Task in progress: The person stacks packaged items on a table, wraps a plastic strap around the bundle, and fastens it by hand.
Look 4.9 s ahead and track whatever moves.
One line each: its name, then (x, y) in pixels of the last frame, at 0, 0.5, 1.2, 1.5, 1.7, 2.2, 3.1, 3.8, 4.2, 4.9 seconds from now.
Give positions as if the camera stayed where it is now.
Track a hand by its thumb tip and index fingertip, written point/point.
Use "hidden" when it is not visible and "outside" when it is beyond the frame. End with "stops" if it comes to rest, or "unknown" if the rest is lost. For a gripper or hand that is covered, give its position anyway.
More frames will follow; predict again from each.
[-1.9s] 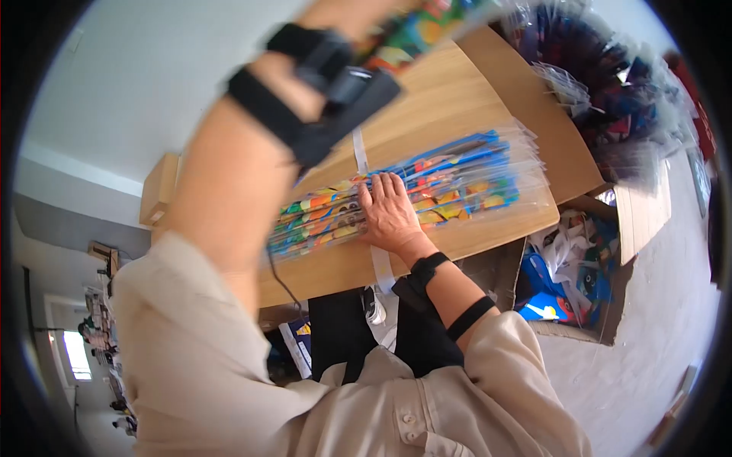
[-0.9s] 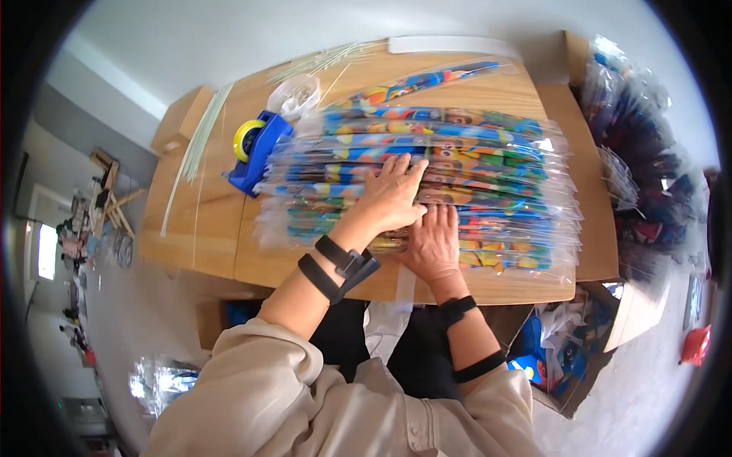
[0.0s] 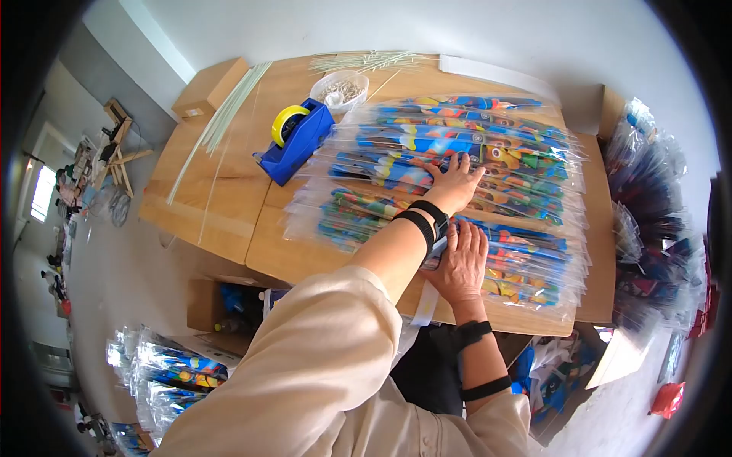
colorful kite in clear sleeve: (457, 103) (463, 101) (446, 32) outside (475, 79) (486, 95) stops
bunch of packaged kites: (457, 162) (468, 166) (468, 166) (468, 166) (468, 166) (480, 170) (472, 131) stops
colorful kite in clear sleeve: hidden hidden hidden hidden hidden hidden (480, 157) (482, 176) (470, 195) (481, 184)
left hand: (467, 187)/(481, 167) (438, 99)/(439, 98) (454, 40)/(448, 40) (482, 13)/(482, 14) (495, 90)/(490, 87) (469, 200)/(500, 179) (441, 162)/(462, 131) (446, 156)/(435, 155) (430, 201)/(438, 180) (469, 177)/(467, 152)

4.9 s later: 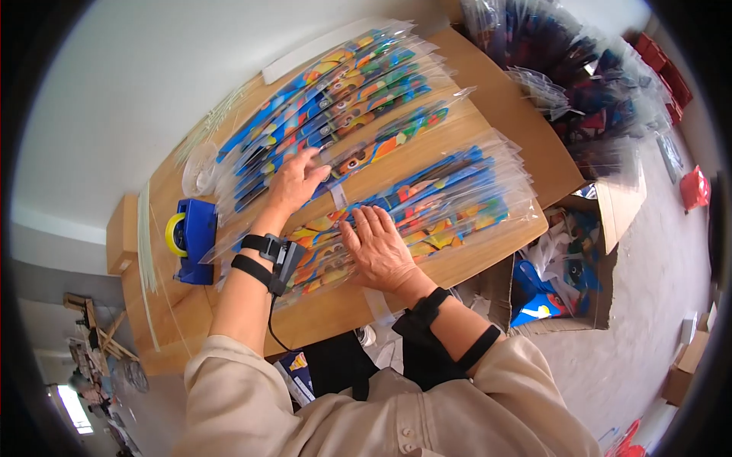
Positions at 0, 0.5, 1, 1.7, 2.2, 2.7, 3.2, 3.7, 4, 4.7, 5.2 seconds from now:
stack of packaged kites: (375, 231) (375, 231) (375, 231) (375, 231) (376, 218) (369, 218) (374, 218) (376, 218) (373, 219) stops
colorful kite in clear sleeve: (349, 163) (351, 189) (350, 188) hidden hidden hidden hidden hidden hidden hidden hidden
colorful kite in clear sleeve: hidden (336, 138) (343, 166) (356, 178) (372, 195) hidden hidden hidden hidden hidden hidden
colorful kite in clear sleeve: hidden hidden hidden hidden hidden hidden (327, 128) (325, 120) (330, 129) (358, 190) hidden
left hand: (329, 169)/(315, 147) (325, 195)/(324, 174) (313, 191)/(316, 176) (316, 195)/(329, 180) (324, 211)/(342, 197) (323, 210)/(335, 194) (322, 150)/(315, 121) (299, 131)/(300, 132) (314, 149)/(305, 143) (318, 217)/(323, 211) (318, 154)/(319, 133)

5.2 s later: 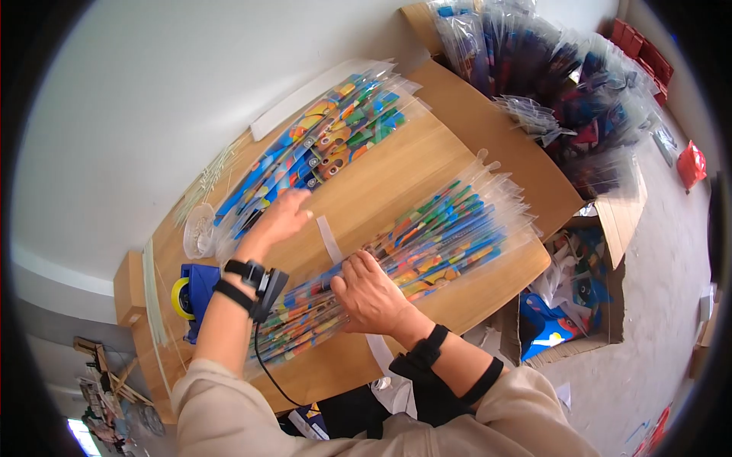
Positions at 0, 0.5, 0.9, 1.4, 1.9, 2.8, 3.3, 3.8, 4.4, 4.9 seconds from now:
colorful kite in clear sleeve: (317, 175) (312, 164) (317, 166) (346, 227) (354, 241) hidden hidden hidden hidden hidden
colorful kite in clear sleeve: hidden hidden hidden hidden (319, 169) (314, 163) (325, 156) (329, 180) (338, 217) (352, 238)
left hand: (310, 216)/(310, 194) (282, 181)/(281, 176) (297, 195)/(291, 190) (312, 257)/(300, 259) (326, 272)/(330, 266) (289, 174)/(285, 170) (305, 177)/(298, 175) (289, 207)/(278, 210) (305, 234)/(295, 240) (314, 266)/(313, 267)

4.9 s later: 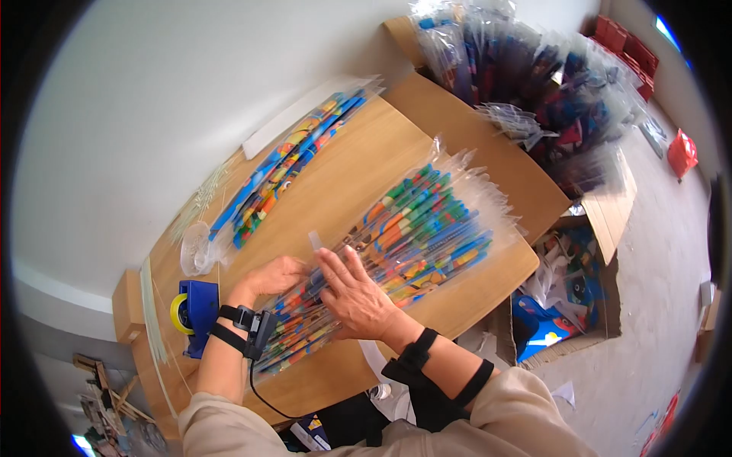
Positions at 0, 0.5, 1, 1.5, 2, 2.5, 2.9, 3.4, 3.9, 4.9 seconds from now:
stack of packaged kites: (355, 271) (352, 274) (352, 276) (352, 276) (353, 280) (353, 273) (353, 274) (358, 269) (354, 270) (330, 304)
colorful kite in clear sleeve: hidden (297, 165) (297, 166) (288, 155) (296, 207) (322, 237) (303, 232) (326, 237) (328, 239) hidden
left hand: (306, 277)/(305, 279) (298, 198)/(296, 188) (285, 189)/(276, 181) (266, 169)/(264, 173) (269, 224)/(262, 232) (291, 260)/(294, 249) (285, 244)/(281, 244) (303, 266)/(302, 238) (307, 275)/(305, 242) (328, 288)/(321, 270)
right hand: (337, 332)/(329, 290) (336, 329)/(330, 288) (336, 325)/(329, 287) (336, 326)/(331, 288) (338, 332)/(332, 290) (336, 333)/(331, 292) (336, 331)/(332, 291) (340, 334)/(334, 293) (338, 337)/(330, 289) (334, 343)/(324, 305)

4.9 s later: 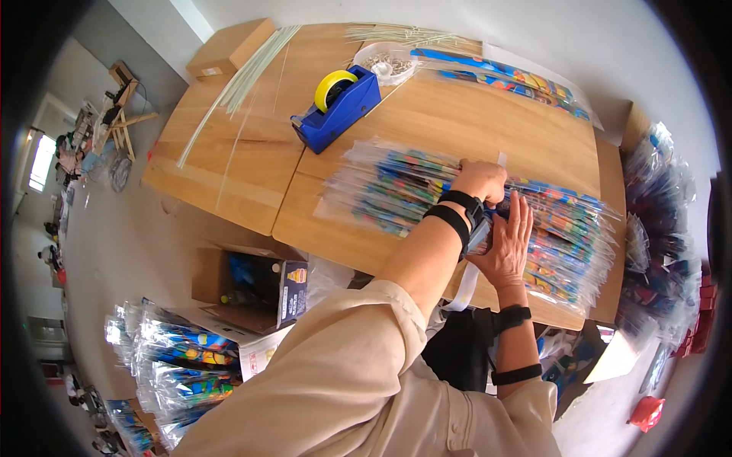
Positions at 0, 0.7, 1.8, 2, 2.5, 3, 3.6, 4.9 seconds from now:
stack of packaged kites: (486, 217) (488, 232) (489, 241) (501, 242) (510, 242) (506, 239) (511, 235) (506, 198)
bunch of packaged kites: (492, 191) (496, 171) (492, 180) (498, 177) (505, 172) (508, 161) (520, 126) (519, 133)
left hand: (490, 205)/(492, 188) (502, 167)/(503, 162) (505, 174)/(506, 167) (499, 174)/(502, 164) (490, 189)/(498, 160) (498, 161)/(502, 152) (501, 138)/(517, 110) (467, 210)/(500, 156)
right hand: (465, 245)/(496, 216) (468, 250)/(495, 214) (463, 259)/(497, 217) (461, 261)/(497, 217) (469, 257)/(501, 221) (466, 258)/(501, 219) (467, 260)/(501, 220) (500, 228)/(534, 191)

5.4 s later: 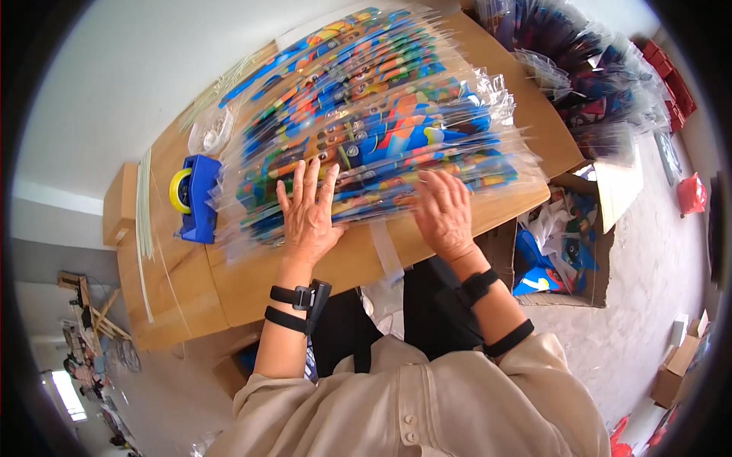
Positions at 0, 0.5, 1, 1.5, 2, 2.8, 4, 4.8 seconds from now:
stack of packaged kites: (360, 160) (365, 166) (363, 154) (359, 142) stops
colorful kite in clear sleeve: hidden (377, 193) (377, 193) (381, 193) (383, 190) (378, 171) (346, 158) (237, 216)
left hand: (343, 226)/(335, 165) (353, 232)/(358, 213) (362, 213)/(358, 182) (353, 192)/(351, 192) (357, 197)/(357, 188) (350, 186)/(350, 176) (323, 171)/(325, 177) (258, 220)/(255, 219)
right hand: (416, 209)/(415, 179) (417, 242)/(413, 228) (418, 238)/(413, 217) (410, 224)/(410, 215) (408, 217)/(407, 198) (397, 214)/(389, 195) (405, 219)/(394, 180) (400, 226)/(393, 177)

